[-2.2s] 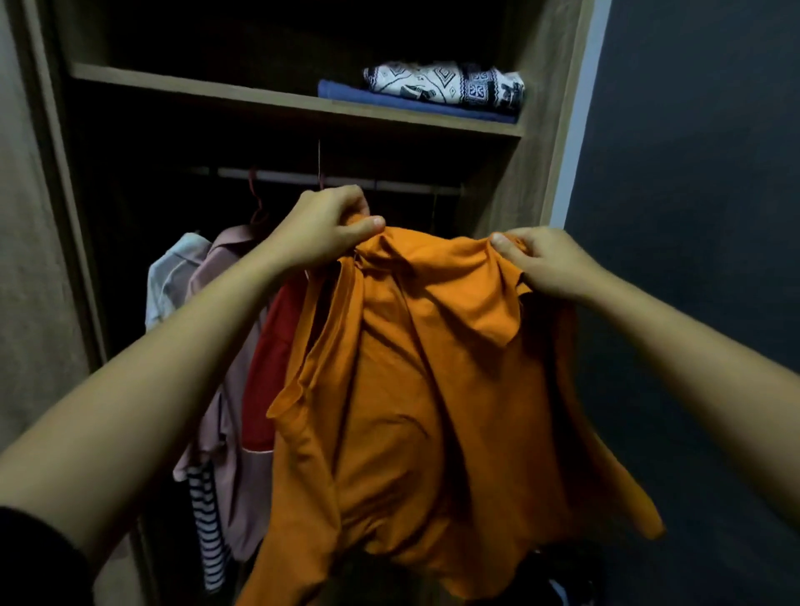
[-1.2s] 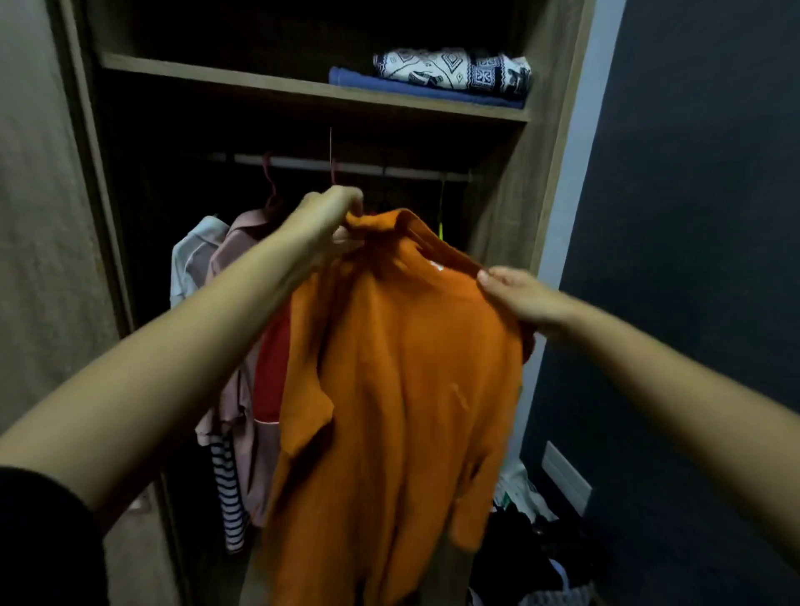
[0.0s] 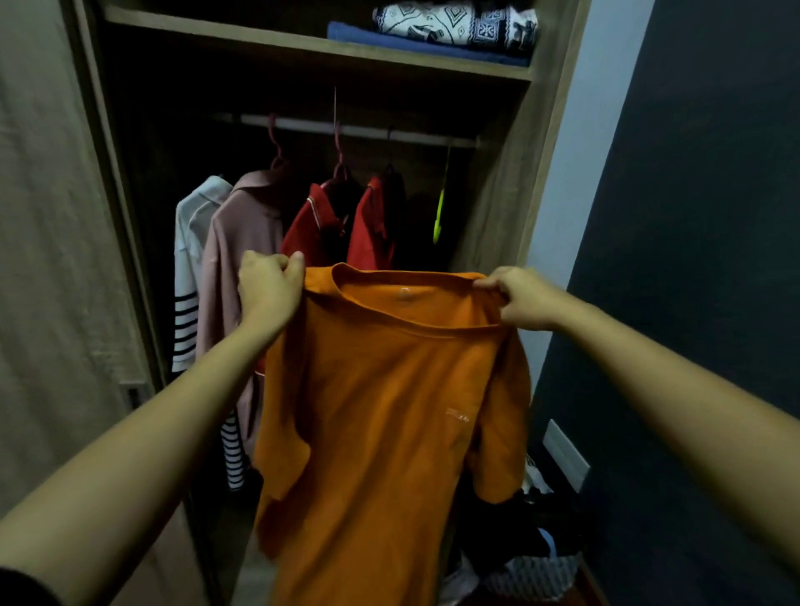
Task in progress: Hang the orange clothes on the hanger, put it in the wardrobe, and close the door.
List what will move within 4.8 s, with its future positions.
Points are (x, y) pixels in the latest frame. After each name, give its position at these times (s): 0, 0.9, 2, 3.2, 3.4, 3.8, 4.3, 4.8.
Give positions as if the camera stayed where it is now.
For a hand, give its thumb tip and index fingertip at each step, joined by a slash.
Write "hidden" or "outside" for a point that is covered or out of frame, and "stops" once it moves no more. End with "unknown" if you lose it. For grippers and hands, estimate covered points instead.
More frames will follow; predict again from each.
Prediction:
orange T-shirt: (381, 431) (475, 360) (445, 388) (447, 439) (470, 436) (452, 450) (357, 450) (329, 446)
lime green plastic hanger: (439, 212) (448, 209) (383, 234) (382, 273) (392, 260) (441, 319) (379, 316) (341, 298)
left hand: (303, 251)/(295, 279) (458, 197)/(452, 206) (348, 260)/(350, 259) (391, 357)/(380, 334) (396, 384)/(385, 371) (349, 348)/(339, 348) (313, 312)/(306, 281) (272, 299)/(271, 302)
right hand: (495, 308)/(468, 279) (493, 263)/(483, 229) (474, 283)/(478, 249) (418, 236)/(418, 221) (433, 222)/(431, 205) (468, 298)/(467, 287) (495, 338)/(481, 347) (476, 333)/(467, 332)

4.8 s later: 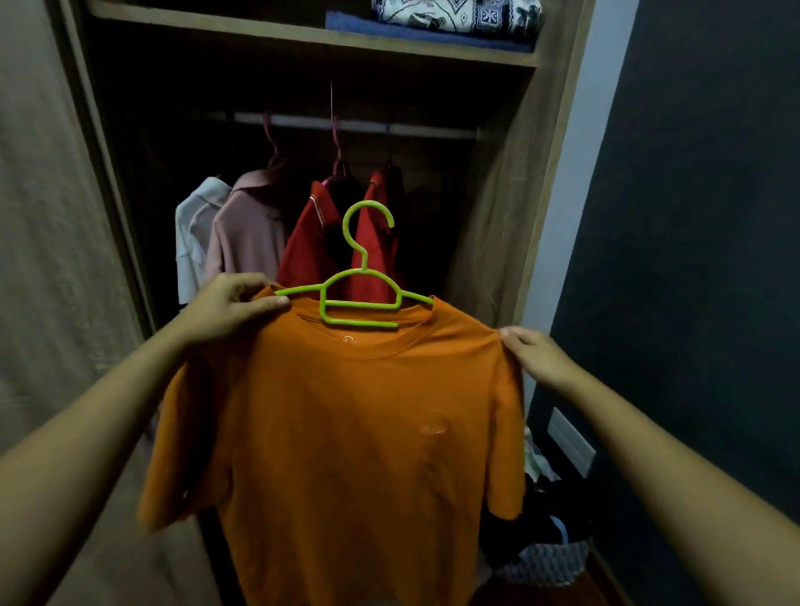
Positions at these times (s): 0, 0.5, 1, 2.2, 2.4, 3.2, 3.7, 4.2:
orange T-shirt: (356, 450) (359, 420) (427, 359) (439, 307) (442, 302) (433, 352) stops
lime green plastic hanger: (360, 297) (403, 258) (435, 189) (428, 176) (429, 177) hidden hidden hidden
wooden sliding wardrobe door: (62, 262) (62, 262) (62, 262) (62, 262) (62, 262) (62, 262) outside outside
left hand: (287, 302)/(286, 305) (363, 263)/(345, 264) (380, 201)/(361, 192) (369, 195)/(364, 189) (377, 188)/(361, 175) (257, 368)/(247, 345) (112, 379)/(126, 344) (133, 384)/(154, 342)
right hand: (496, 327)/(485, 326) (405, 266)/(403, 259) (402, 204)/(418, 199) (433, 207)/(445, 178) (433, 208)/(449, 179) (260, 471)/(281, 441) (132, 532)/(165, 484) (155, 467)/(146, 441)

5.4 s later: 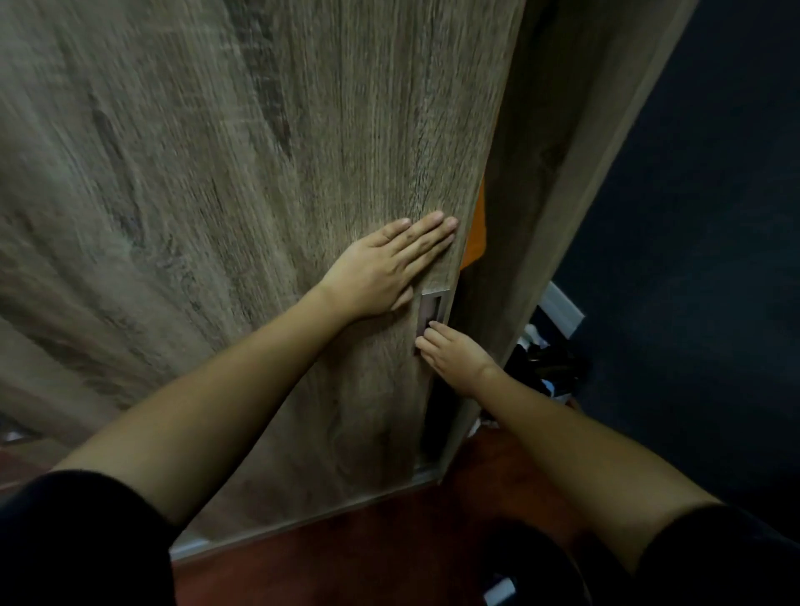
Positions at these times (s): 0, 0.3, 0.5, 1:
wooden sliding wardrobe door: (256, 250) (355, 236) (383, 225) (398, 227)
left hand: (420, 278)/(446, 223) (482, 269)/(506, 218) (503, 264)/(527, 216) (525, 268)/(552, 214)
right hand: (443, 365)/(417, 339) (487, 353)/(463, 328) (498, 348)/(478, 324) (509, 355)/(489, 330)

